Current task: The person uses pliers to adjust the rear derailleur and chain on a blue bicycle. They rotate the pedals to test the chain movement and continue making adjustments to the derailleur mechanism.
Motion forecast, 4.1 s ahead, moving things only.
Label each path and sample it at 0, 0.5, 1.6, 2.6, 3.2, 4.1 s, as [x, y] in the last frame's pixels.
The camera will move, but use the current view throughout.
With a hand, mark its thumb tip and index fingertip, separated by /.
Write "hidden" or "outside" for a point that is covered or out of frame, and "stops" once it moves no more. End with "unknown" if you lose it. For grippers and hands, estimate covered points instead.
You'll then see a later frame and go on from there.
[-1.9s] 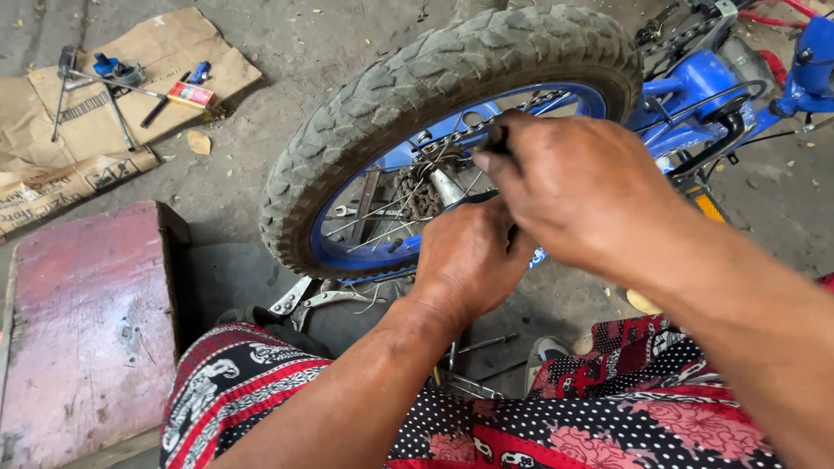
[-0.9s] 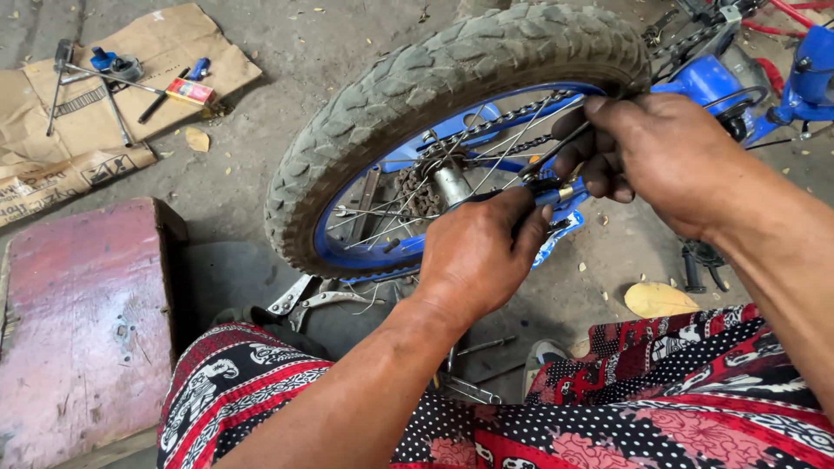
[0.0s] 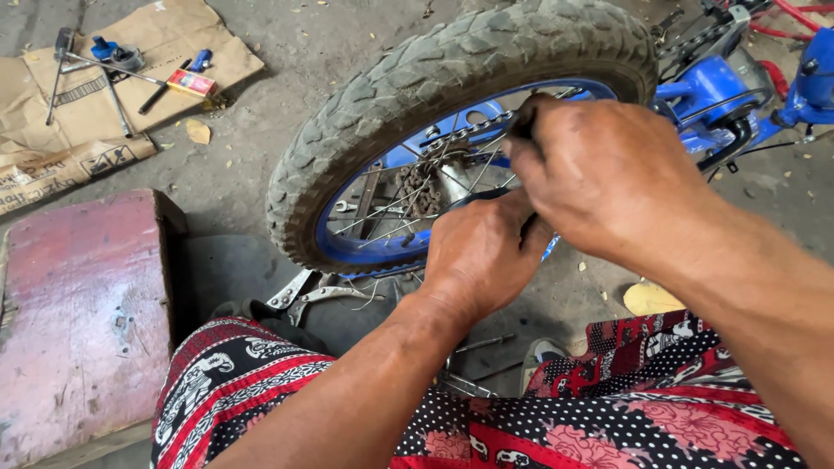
dark metal wrench: [523, 124] [602, 125] [558, 129] [600, 130] [576, 131] [611, 116]
left hand: [550, 222]/[539, 207] [555, 213]/[531, 215] [556, 210]/[531, 220] [552, 207]/[531, 210] [555, 210]/[533, 213] [552, 203]/[532, 206]
right hand: [509, 149]/[545, 152] [654, 80]/[616, 108] [557, 108]/[563, 152] [635, 100]/[607, 122] [588, 102]/[565, 129] [656, 71]/[630, 102]

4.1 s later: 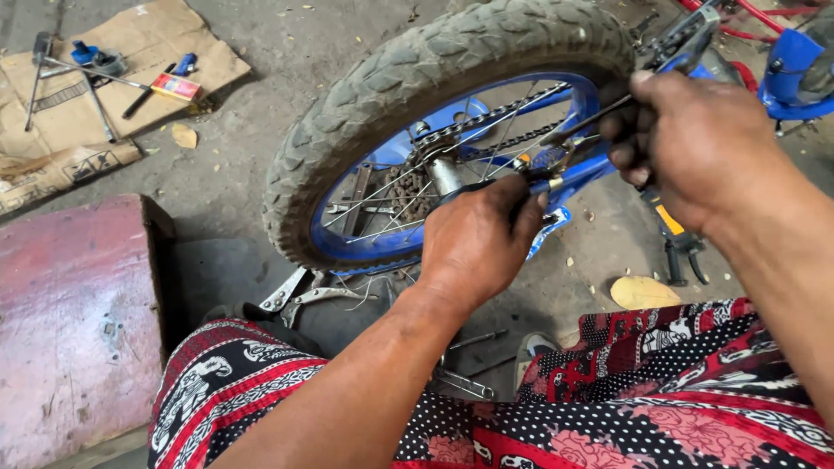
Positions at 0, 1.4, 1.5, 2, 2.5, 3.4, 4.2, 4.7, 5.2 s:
dark metal wrench: [599, 115] [505, 136] [536, 113] [607, 120] [570, 127] [599, 104] hidden hidden hidden
left hand: [544, 199]/[524, 203] [542, 209]/[524, 210] [545, 204]/[535, 188] [536, 198]/[519, 196] [517, 185]/[511, 176] [513, 191]/[498, 176] [508, 192]/[497, 173] [515, 199]/[494, 180] [524, 202]/[495, 182]
right hand: [642, 72]/[617, 102] [492, 165]/[518, 156] [520, 141]/[559, 163] [643, 90]/[611, 113] [592, 98]/[569, 124] [620, 69]/[586, 106] [578, 167]/[571, 177] [575, 134]/[578, 156] [569, 140]/[569, 158]

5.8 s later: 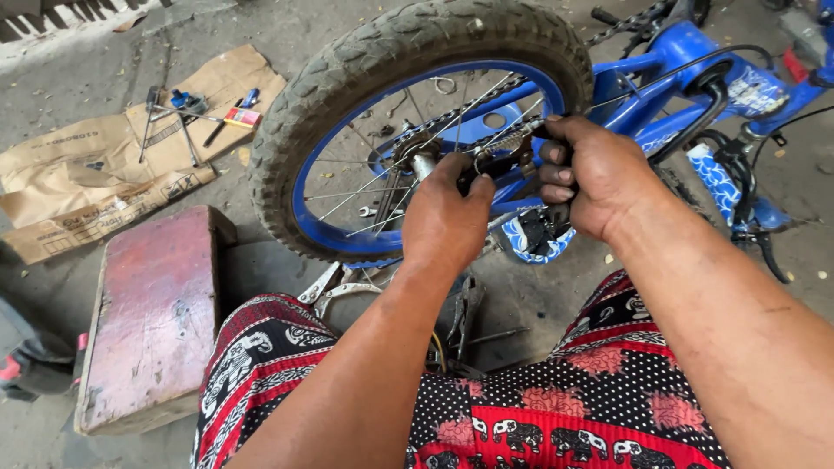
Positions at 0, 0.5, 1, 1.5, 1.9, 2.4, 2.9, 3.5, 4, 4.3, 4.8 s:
yellow-handled needle-nose pliers: [437, 348] [437, 348] [437, 348] [437, 348] [437, 348] [437, 348] [437, 348] [422, 303] [444, 295] [475, 270] [591, 250]
left hand: [484, 180]/[468, 163] [524, 150]/[506, 123] [519, 144]/[511, 137] [516, 147]/[508, 125] [499, 154]/[491, 132] [489, 154]/[482, 143] [488, 284]/[481, 296] [428, 334]/[411, 333] [439, 366]/[443, 355] [474, 300]/[461, 308] [520, 157]/[496, 138]
right hand: [550, 119]/[555, 130] [537, 114]/[546, 143] [545, 118]/[547, 135] [548, 113]/[549, 132] [543, 112]/[544, 130] [591, 110]/[573, 151] [501, 249]/[492, 265] [451, 314]/[452, 317] [449, 304]/[451, 314] [494, 277]/[489, 290] [595, 283]/[587, 283]

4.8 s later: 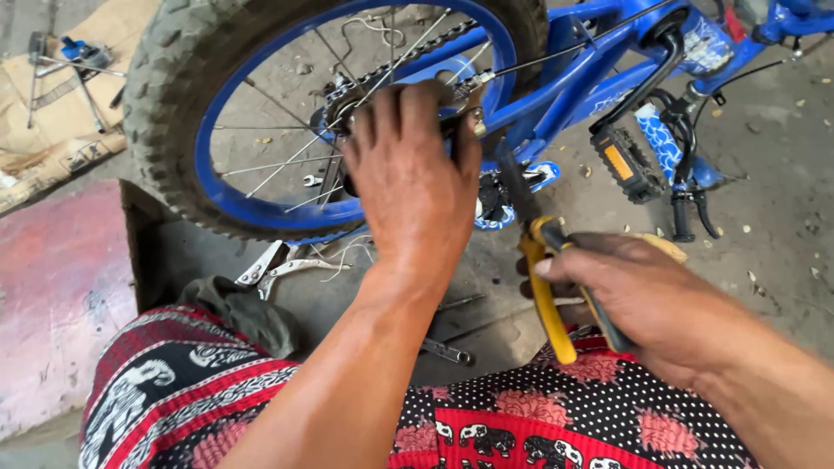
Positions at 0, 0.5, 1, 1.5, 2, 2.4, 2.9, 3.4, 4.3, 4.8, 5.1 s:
yellow-handled needle-nose pliers: [541, 237] [562, 188] [549, 174] [551, 178] [517, 190] [548, 163] [535, 191] [532, 185] [515, 187] [540, 131] [542, 156]
left hand: [466, 121]/[437, 97] [475, 107]/[467, 98] [473, 108]/[468, 101] [472, 110]/[464, 98] [473, 111]/[461, 99] [477, 108]/[464, 98] [476, 110]/[463, 99] [475, 109]/[460, 97] [480, 110]/[463, 104] [475, 116]/[466, 101] [478, 117]/[467, 105]
right hand: [547, 262]/[539, 261] [576, 212]/[564, 221] [567, 195]/[556, 205] [558, 199]/[554, 202] [507, 221]/[521, 211] [556, 167]/[539, 198] [526, 226]/[540, 221] [537, 207]/[527, 212] [506, 227]/[511, 195] [561, 113]/[536, 161] [558, 184]/[550, 201]

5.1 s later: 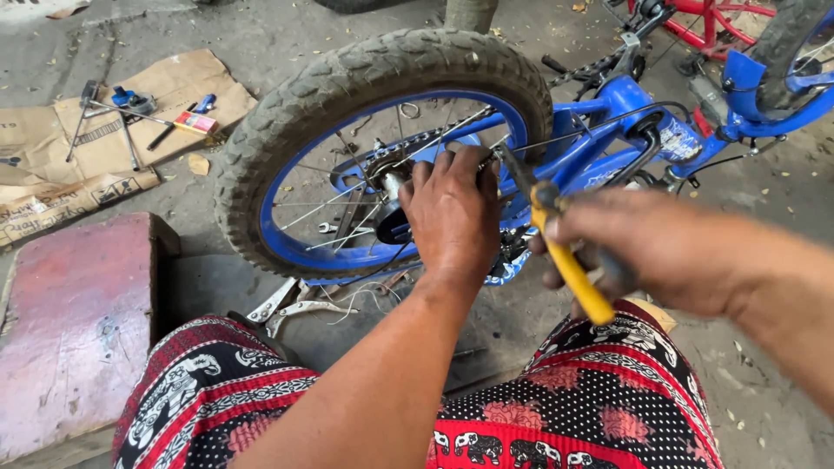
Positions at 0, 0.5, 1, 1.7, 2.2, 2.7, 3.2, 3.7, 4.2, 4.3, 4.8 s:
yellow-handled needle-nose pliers: [543, 202] [528, 229] [548, 189] [537, 229] [553, 189] [522, 225] [544, 185] [534, 224] [546, 203] [551, 184] [546, 197]
right hand: [556, 225]/[548, 240] [520, 274]/[524, 246] [568, 197]/[557, 228] [529, 268]/[527, 260] [576, 191]/[555, 220] [517, 260]/[522, 240] [561, 190]/[542, 218] [527, 259]/[533, 234] [558, 224]/[543, 247] [574, 193]/[556, 217] [583, 215]/[556, 230]

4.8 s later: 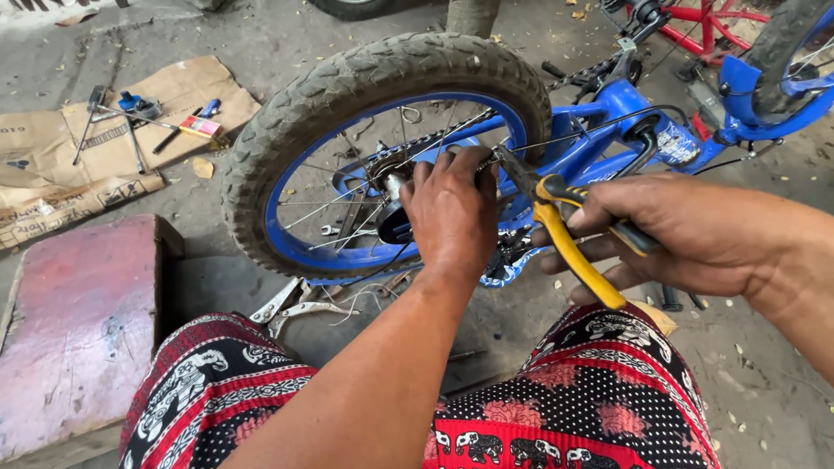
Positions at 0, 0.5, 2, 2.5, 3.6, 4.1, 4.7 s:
yellow-handled needle-nose pliers: [547, 197] [548, 196] [540, 211] [518, 221] [534, 224] [535, 224] [544, 207]
right hand: [583, 215]/[557, 229] [571, 214]/[551, 229] [532, 256]/[536, 242] [516, 268]/[520, 235] [530, 279]/[536, 259] [532, 267]/[532, 255] [554, 240]/[544, 245]

